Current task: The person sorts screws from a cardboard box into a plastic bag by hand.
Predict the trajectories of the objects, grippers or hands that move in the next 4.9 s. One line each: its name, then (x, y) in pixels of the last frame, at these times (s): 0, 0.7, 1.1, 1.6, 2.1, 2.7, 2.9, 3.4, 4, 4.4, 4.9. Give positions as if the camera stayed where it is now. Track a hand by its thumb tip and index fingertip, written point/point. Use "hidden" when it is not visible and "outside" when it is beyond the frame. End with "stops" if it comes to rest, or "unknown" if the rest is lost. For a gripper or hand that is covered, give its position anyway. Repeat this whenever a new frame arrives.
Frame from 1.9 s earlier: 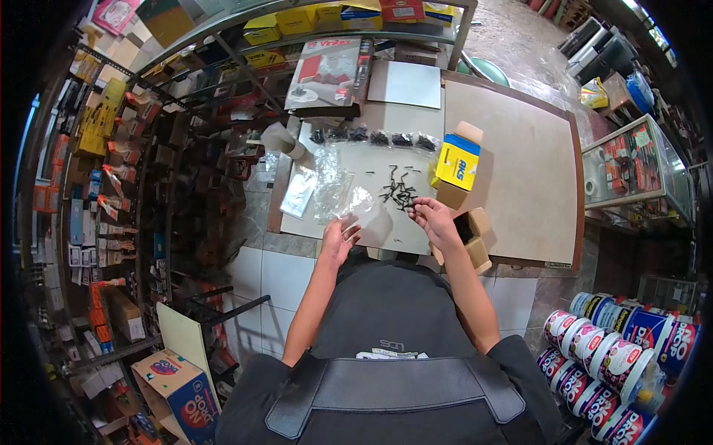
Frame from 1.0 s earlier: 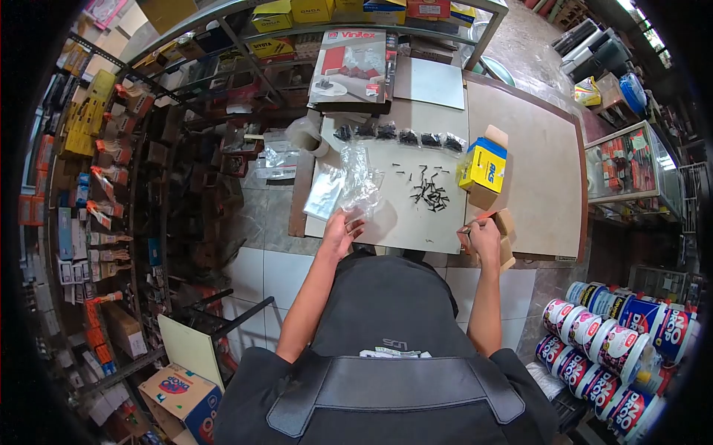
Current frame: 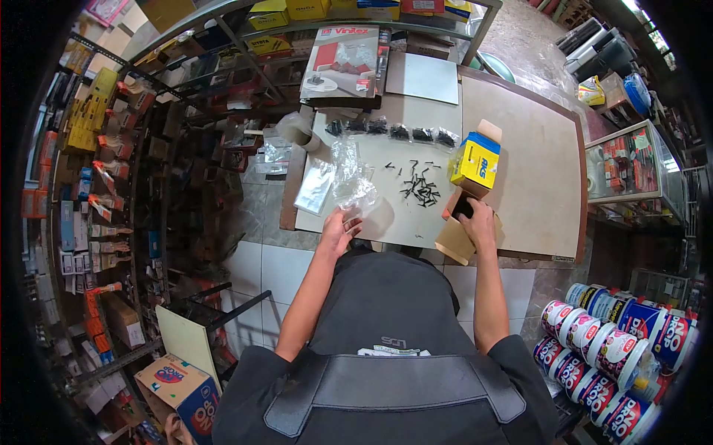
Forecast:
small clear plastic bag: (356, 199) (375, 203) (376, 202) (370, 201) (365, 198) (364, 199) (365, 202) stops
handful of black screws: hidden hidden hidden (470, 213) (477, 217) (452, 208) (434, 202) hidden hidden hidden hidden
left hand: (347, 210)/(351, 206) (363, 212)/(366, 208) (364, 212)/(367, 209) (360, 212)/(364, 208) (356, 210)/(359, 205) (354, 211)/(358, 206) (355, 211)/(359, 208) (356, 216)/(360, 211) (353, 216)/(358, 211) (356, 214)/(360, 209) (359, 214)/(362, 210)
right hand: (462, 216)/(469, 198) (467, 211)/(470, 205) (472, 210)/(471, 206) (476, 209)/(471, 200) (481, 206)/(476, 203) (457, 199)/(450, 193) (439, 201)/(430, 194) (424, 196)/(420, 187) (451, 200)/(443, 201) (468, 221)/(469, 209) (464, 219)/(471, 208)

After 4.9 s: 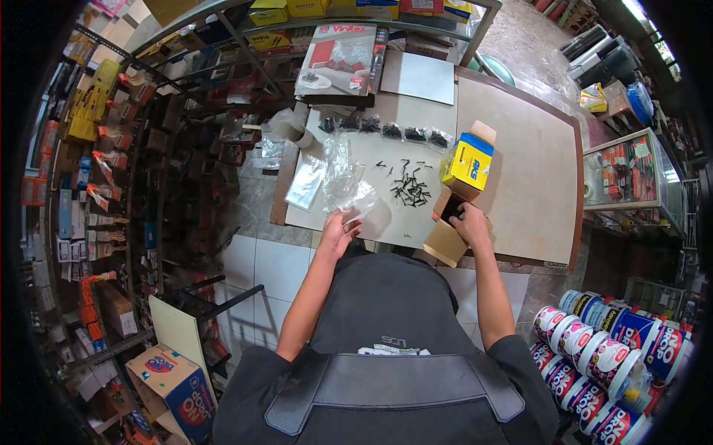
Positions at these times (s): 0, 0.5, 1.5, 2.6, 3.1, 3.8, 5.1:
right hand: (453, 220)/(461, 209) (460, 219)/(461, 213) (458, 219)/(459, 216) (415, 176)/(409, 178) (445, 169)/(430, 167) (451, 218)/(461, 207) (453, 217)/(458, 208)

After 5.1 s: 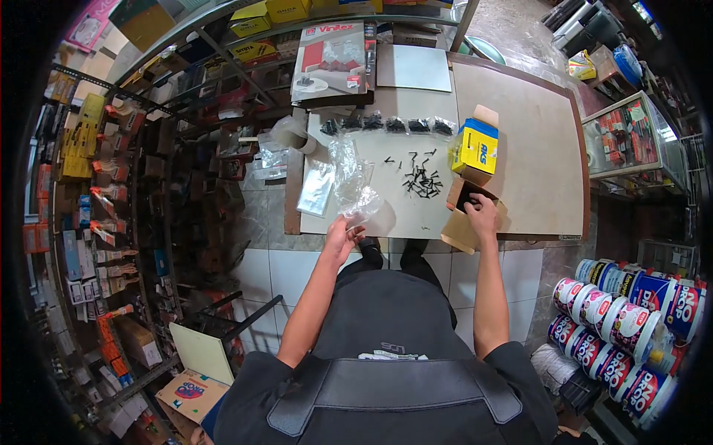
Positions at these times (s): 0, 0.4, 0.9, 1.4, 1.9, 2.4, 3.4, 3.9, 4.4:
right hand: (469, 204)/(472, 195) (468, 206)/(472, 199) (469, 200)/(471, 197) (481, 195)/(480, 192) (468, 191)/(461, 189) (428, 187)/(419, 185) (467, 204)/(475, 191) (464, 201)/(473, 190) (463, 203)/(468, 194)

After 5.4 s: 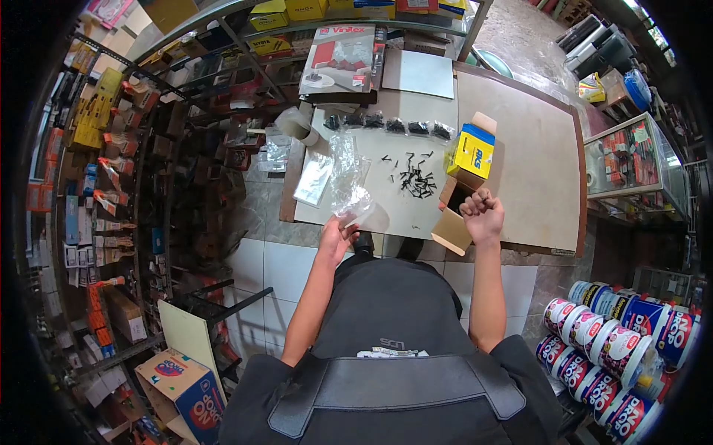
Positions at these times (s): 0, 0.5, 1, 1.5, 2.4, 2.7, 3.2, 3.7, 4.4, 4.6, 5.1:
small clear plastic bag: (353, 206) (347, 208) (341, 206) (344, 204) (363, 209) (366, 207) (357, 212) (359, 198) (372, 195) (364, 203) (352, 207)
left hand: (342, 215)/(347, 212) (336, 217)/(341, 211) (329, 218)/(335, 212) (333, 213)/(338, 208) (351, 206)/(353, 203) (359, 208)/(360, 206) (352, 213)/(351, 212) (357, 200)/(352, 196) (367, 197)/(363, 191) (359, 204)/(356, 198) (345, 207)/(341, 203)
right hand: (487, 197)/(486, 199) (416, 191)/(403, 189) (423, 189)/(411, 185) (423, 190)/(416, 189) (427, 199)/(426, 193) (394, 183)/(394, 174) (387, 156)/(382, 154) (372, 164)/(373, 160) (394, 184)/(389, 173) (397, 173)/(395, 164) (391, 168)/(390, 160)

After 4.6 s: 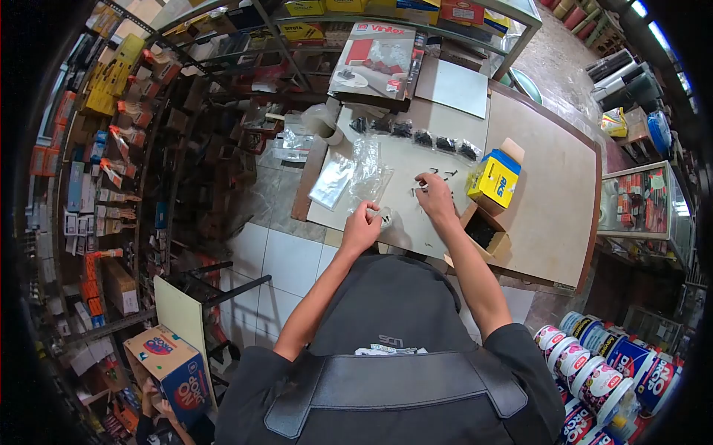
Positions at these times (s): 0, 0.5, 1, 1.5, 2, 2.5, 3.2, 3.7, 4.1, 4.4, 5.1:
left hand: (378, 217)/(375, 210) (363, 218)/(360, 212) (366, 218)/(363, 212) (379, 213)/(375, 207) (385, 213)/(383, 207) (376, 224)/(372, 217) (382, 223)/(379, 217) (385, 222)/(381, 217) (389, 223)/(384, 217) (386, 223)/(383, 218) (378, 229)/(375, 225)
right hand: (420, 190)/(419, 180) (414, 183)/(414, 175) (421, 186)/(420, 181) (391, 216)/(389, 208) (417, 199)/(416, 187) (439, 175)/(433, 167) (433, 182)/(440, 175) (396, 217)/(396, 213) (398, 224)/(396, 214) (420, 216)/(419, 203) (453, 175)/(451, 168)

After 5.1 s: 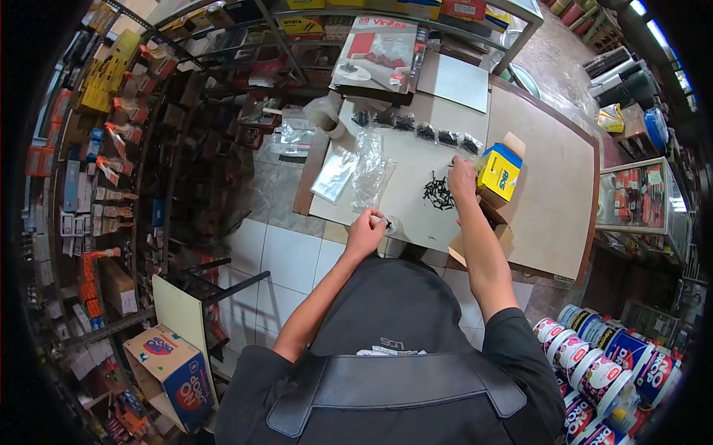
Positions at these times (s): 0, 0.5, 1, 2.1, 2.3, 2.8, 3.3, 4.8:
pinch of black screws: hidden hidden (440, 172) (423, 184) (405, 210) hidden hidden hidden
right hand: (456, 168)/(453, 161) (447, 173)/(447, 166) (444, 172)/(444, 169) (427, 187)/(428, 182) (410, 212)/(410, 206) (414, 212)/(412, 202) (440, 180)/(434, 175) (412, 196)/(414, 188)

